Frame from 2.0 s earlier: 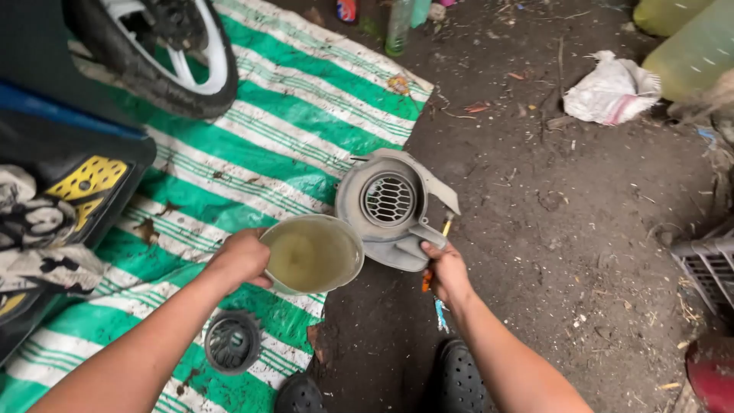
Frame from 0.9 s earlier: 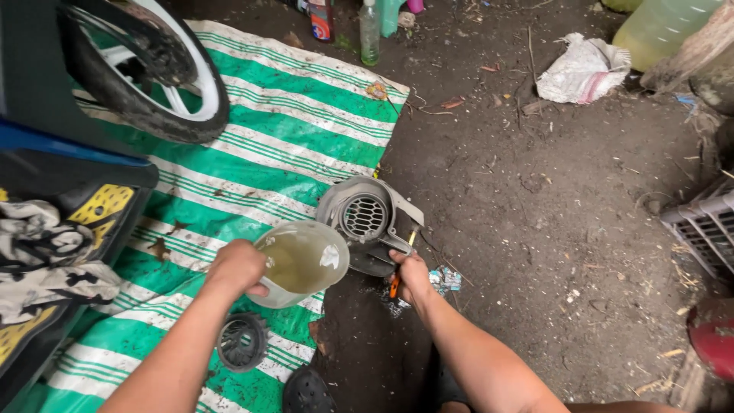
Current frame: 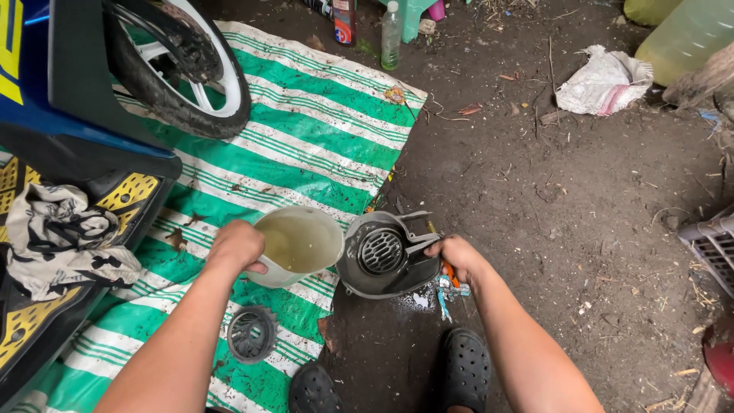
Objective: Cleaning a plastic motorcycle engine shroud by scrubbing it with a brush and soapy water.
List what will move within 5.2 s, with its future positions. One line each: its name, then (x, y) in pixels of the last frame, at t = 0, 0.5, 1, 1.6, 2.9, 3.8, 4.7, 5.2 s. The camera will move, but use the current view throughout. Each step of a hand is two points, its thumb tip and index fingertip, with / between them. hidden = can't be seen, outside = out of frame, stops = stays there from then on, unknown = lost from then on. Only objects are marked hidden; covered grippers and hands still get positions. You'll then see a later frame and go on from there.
grey plastic engine fan shroud: (387, 255) (390, 271) (391, 281) (384, 271) (393, 251) (408, 237) (400, 270) (411, 235)
translucent plastic water dipper: (295, 245) (296, 238) (291, 242) (305, 233) (282, 228) (295, 275) stops
orange-handled brush: (444, 260) (450, 263) (452, 262) (448, 269) (457, 258) (481, 239) (467, 194) (523, 227)
left hand: (259, 247)/(255, 247) (261, 237)/(253, 243) (254, 239)/(249, 246) (261, 234)/(261, 238) (246, 238)/(242, 236) (267, 219)/(255, 215) (373, 256)/(383, 252) (349, 240)/(367, 240)
right hand: (427, 254)/(428, 255) (433, 264)/(434, 259) (432, 262)/(438, 261) (426, 264)/(427, 260) (435, 265)/(433, 254) (463, 245)/(454, 230) (484, 223)/(475, 186) (523, 230)/(505, 215)

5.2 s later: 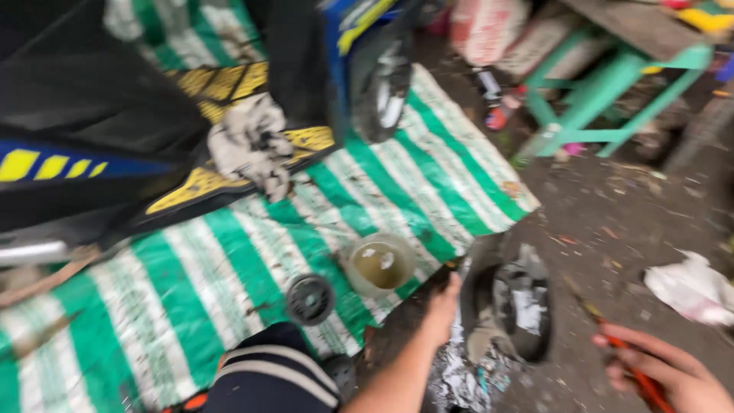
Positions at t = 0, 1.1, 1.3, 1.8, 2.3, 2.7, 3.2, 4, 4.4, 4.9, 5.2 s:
grey plastic engine fan shroud: (505, 301) (484, 285) (490, 297) (522, 293) (508, 298) (506, 300) (497, 305) (501, 311) (503, 312) (508, 307) (510, 307)
orange-handled brush: (619, 350) (588, 308) (534, 335) (530, 322) (592, 277) (583, 281) (581, 272) (565, 288) (546, 303) (565, 293) (537, 312)
left hand: (454, 273)/(456, 282) (458, 266)/(456, 298) (454, 273)/(461, 281) (487, 267)/(494, 276) (477, 264)/(485, 271) (473, 267)/(479, 274) (473, 273)/(474, 276) (479, 272)/(475, 277) (481, 272)/(479, 275) (483, 269)/(486, 272) (491, 275)/(497, 276)
right hand: (621, 352)/(604, 332) (582, 313)/(571, 298) (521, 334)/(510, 317) (520, 313)/(516, 307) (563, 277)/(562, 279) (557, 278)/(555, 275) (562, 274)/(550, 271) (557, 292)/(550, 282) (541, 298)/(532, 289) (549, 293)/(540, 289) (518, 310)/(513, 303)

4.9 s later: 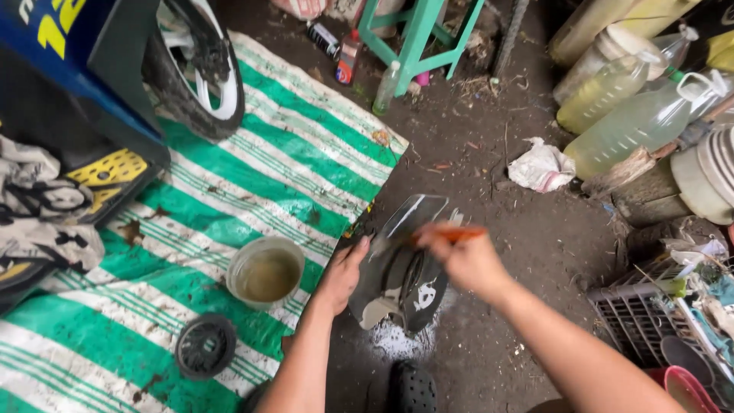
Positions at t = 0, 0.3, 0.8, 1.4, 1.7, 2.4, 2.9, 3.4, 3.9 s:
grey plastic engine fan shroud: (401, 263) (401, 263) (406, 261) (400, 264) (395, 255) (373, 227) (370, 236) stops
orange-handled brush: (436, 235) (415, 266) (410, 271) (398, 269) (405, 261) (416, 292) (420, 300) (434, 291) (429, 281)
left hand: (365, 239)/(373, 237) (373, 242)/(382, 238) (352, 233)/(376, 238) (369, 239)/(379, 236) (381, 235)/(384, 231) (357, 222)/(351, 210) (354, 221)/(344, 211) (354, 221)/(344, 214) (348, 219)/(340, 218)
right hand: (422, 241)/(415, 240) (399, 272)/(394, 266) (394, 267)/(387, 264) (379, 285)/(372, 280) (387, 282)/(380, 279) (400, 291)/(398, 294) (402, 296)/(399, 297) (429, 295)/(426, 294) (422, 292)/(428, 302)

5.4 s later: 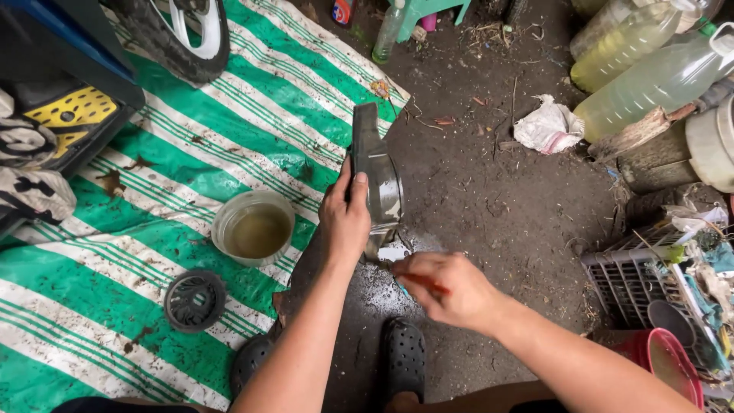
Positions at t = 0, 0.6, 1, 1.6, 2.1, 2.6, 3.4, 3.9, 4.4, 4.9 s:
grey plastic engine fan shroud: (378, 184) (384, 181) (385, 179) (406, 198) (400, 209) (405, 216) (400, 223) (404, 218) stops
orange-handled brush: (411, 276) (410, 268) (432, 258) (479, 194) (443, 236) (495, 184) (451, 226) (473, 196) (429, 242) (473, 197)
left hand: (363, 175)/(352, 157) (366, 177)/(356, 159) (380, 185)/(370, 164) (390, 214)/(393, 187) (381, 213)/(388, 189) (379, 213)/(387, 192) (373, 209)/(380, 195) (383, 210)/(390, 195) stops
right hand: (403, 271)/(410, 284) (404, 260)/(413, 275) (424, 253)/(431, 263) (461, 197)/(459, 207) (438, 233)/(439, 242) (480, 186)/(474, 187) (448, 217)/(440, 215) (459, 222)/(458, 206) (434, 255)/(431, 233) (461, 237)/(463, 212)

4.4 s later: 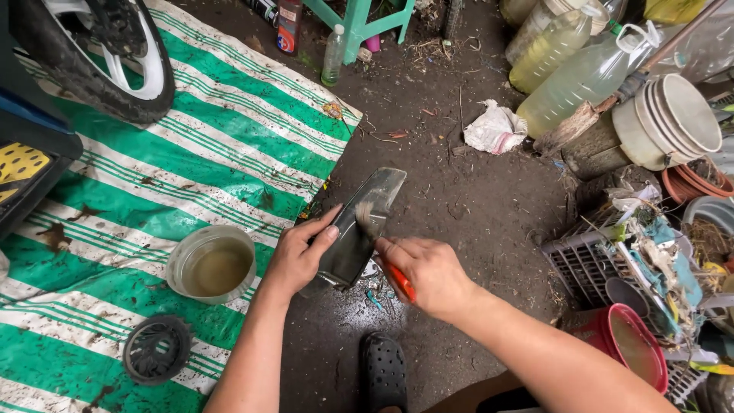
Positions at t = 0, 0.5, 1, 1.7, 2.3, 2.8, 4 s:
grey plastic engine fan shroud: (358, 228) (359, 227) (371, 229) (367, 217) (356, 211) (359, 211) (365, 217)
orange-handled brush: (385, 252) (418, 204) (400, 238) (379, 257) (383, 247) (408, 238) (450, 190)
left hand: (335, 229)/(342, 210) (336, 227)/(343, 208) (348, 228)/(356, 217) (353, 223)/(355, 208) (345, 211)/(344, 193) (345, 216)/(343, 193) (342, 227)/(348, 205)
right hand: (391, 264)/(387, 243) (412, 243)/(411, 219) (394, 228)/(390, 239) (373, 254)/(371, 260) (366, 255)/(367, 256) (392, 233)/(396, 249) (439, 195)/(432, 191)

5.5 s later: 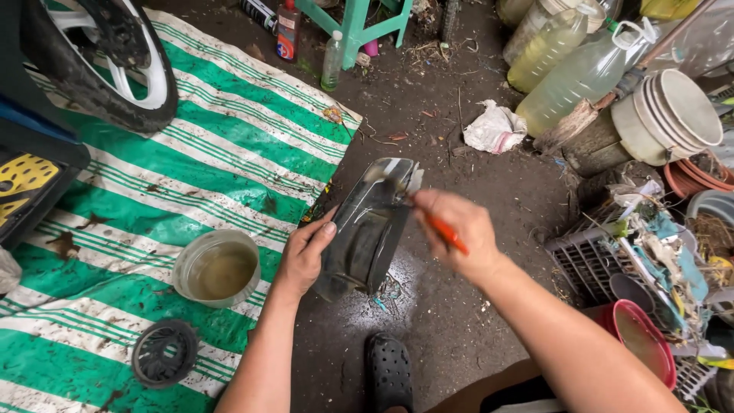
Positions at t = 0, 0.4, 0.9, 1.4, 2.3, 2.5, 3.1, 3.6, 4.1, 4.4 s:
grey plastic engine fan shroud: (368, 229) (368, 230) (370, 229) (377, 237) (380, 233) (379, 231) (371, 225) (362, 219) (347, 205) (334, 207)
orange-handled brush: (429, 216) (410, 211) (399, 246) (420, 209) (377, 249) (378, 244) (373, 256) (384, 250) (380, 273) (386, 273)
left hand: (335, 224)/(345, 211) (335, 225)/(345, 211) (318, 217)/(340, 208) (328, 219)/(348, 211) (330, 226)/(344, 214) (334, 224)/(348, 211) (333, 217)/(347, 204) (339, 210)/(346, 198) (324, 204)/(325, 189) (306, 202)/(305, 187)
right hand: (415, 220)/(411, 209) (404, 228)/(403, 205) (382, 247)/(378, 238) (393, 216)/(388, 212) (374, 238)/(358, 236) (374, 245)/(358, 237) (360, 271)/(347, 265) (370, 260)/(370, 268) (372, 273)/(361, 272) (391, 280)/(379, 286)

